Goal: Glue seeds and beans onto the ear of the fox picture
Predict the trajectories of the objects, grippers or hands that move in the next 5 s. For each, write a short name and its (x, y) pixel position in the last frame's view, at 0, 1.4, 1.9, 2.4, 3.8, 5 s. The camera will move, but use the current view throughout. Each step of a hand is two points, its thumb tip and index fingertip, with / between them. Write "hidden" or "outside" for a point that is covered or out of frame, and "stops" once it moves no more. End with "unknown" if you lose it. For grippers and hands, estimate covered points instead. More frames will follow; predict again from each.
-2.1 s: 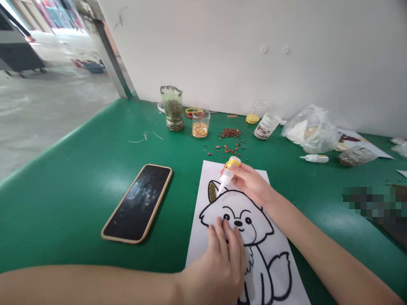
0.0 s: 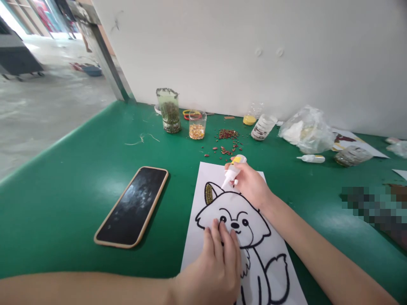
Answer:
white glue bottle with yellow label: (233, 169) (225, 176) (225, 175) (226, 175) (226, 174) (228, 171)
right hand: (235, 160)/(234, 161) (221, 174)/(227, 172) (220, 174)/(228, 172) (220, 173)/(228, 173) (220, 170)/(230, 170) (223, 166)/(232, 168)

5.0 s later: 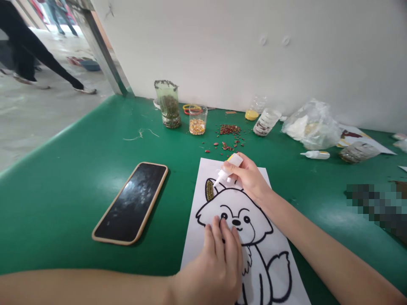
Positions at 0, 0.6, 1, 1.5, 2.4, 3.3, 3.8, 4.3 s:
white glue bottle with yellow label: (229, 167) (231, 167) (231, 172) (260, 148) stops
right hand: (224, 162)/(234, 164) (224, 164)/(234, 164) (221, 176)/(231, 169) (259, 148)/(259, 144) (226, 177)/(222, 179) (220, 184)/(212, 185) stops

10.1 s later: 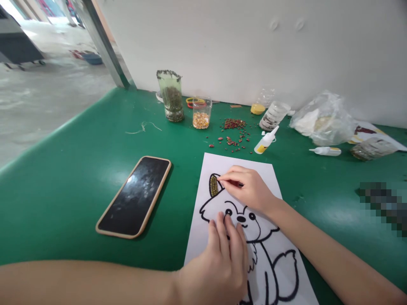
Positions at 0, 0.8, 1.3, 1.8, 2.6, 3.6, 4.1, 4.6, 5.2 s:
right hand: (223, 181)/(217, 183) (224, 179)/(214, 179) (223, 179)/(213, 178) (222, 179)/(211, 177) (242, 147)/(234, 140) (231, 138)/(230, 140) (231, 140)/(230, 142) (226, 171)/(224, 174) (229, 188)/(224, 190)

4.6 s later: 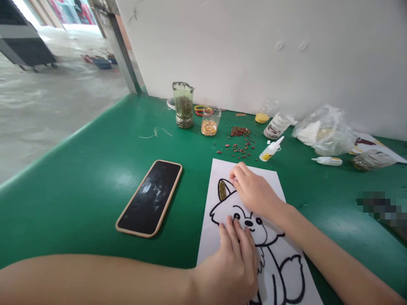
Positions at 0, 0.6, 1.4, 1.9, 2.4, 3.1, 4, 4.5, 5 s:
right hand: (234, 176)/(232, 179) (237, 193)/(233, 194) (234, 193)/(230, 197) (232, 193)/(230, 198) (231, 195)/(228, 199) (233, 194)/(231, 197) (234, 194)/(232, 198) (242, 153)/(241, 155) (233, 146)/(232, 149)

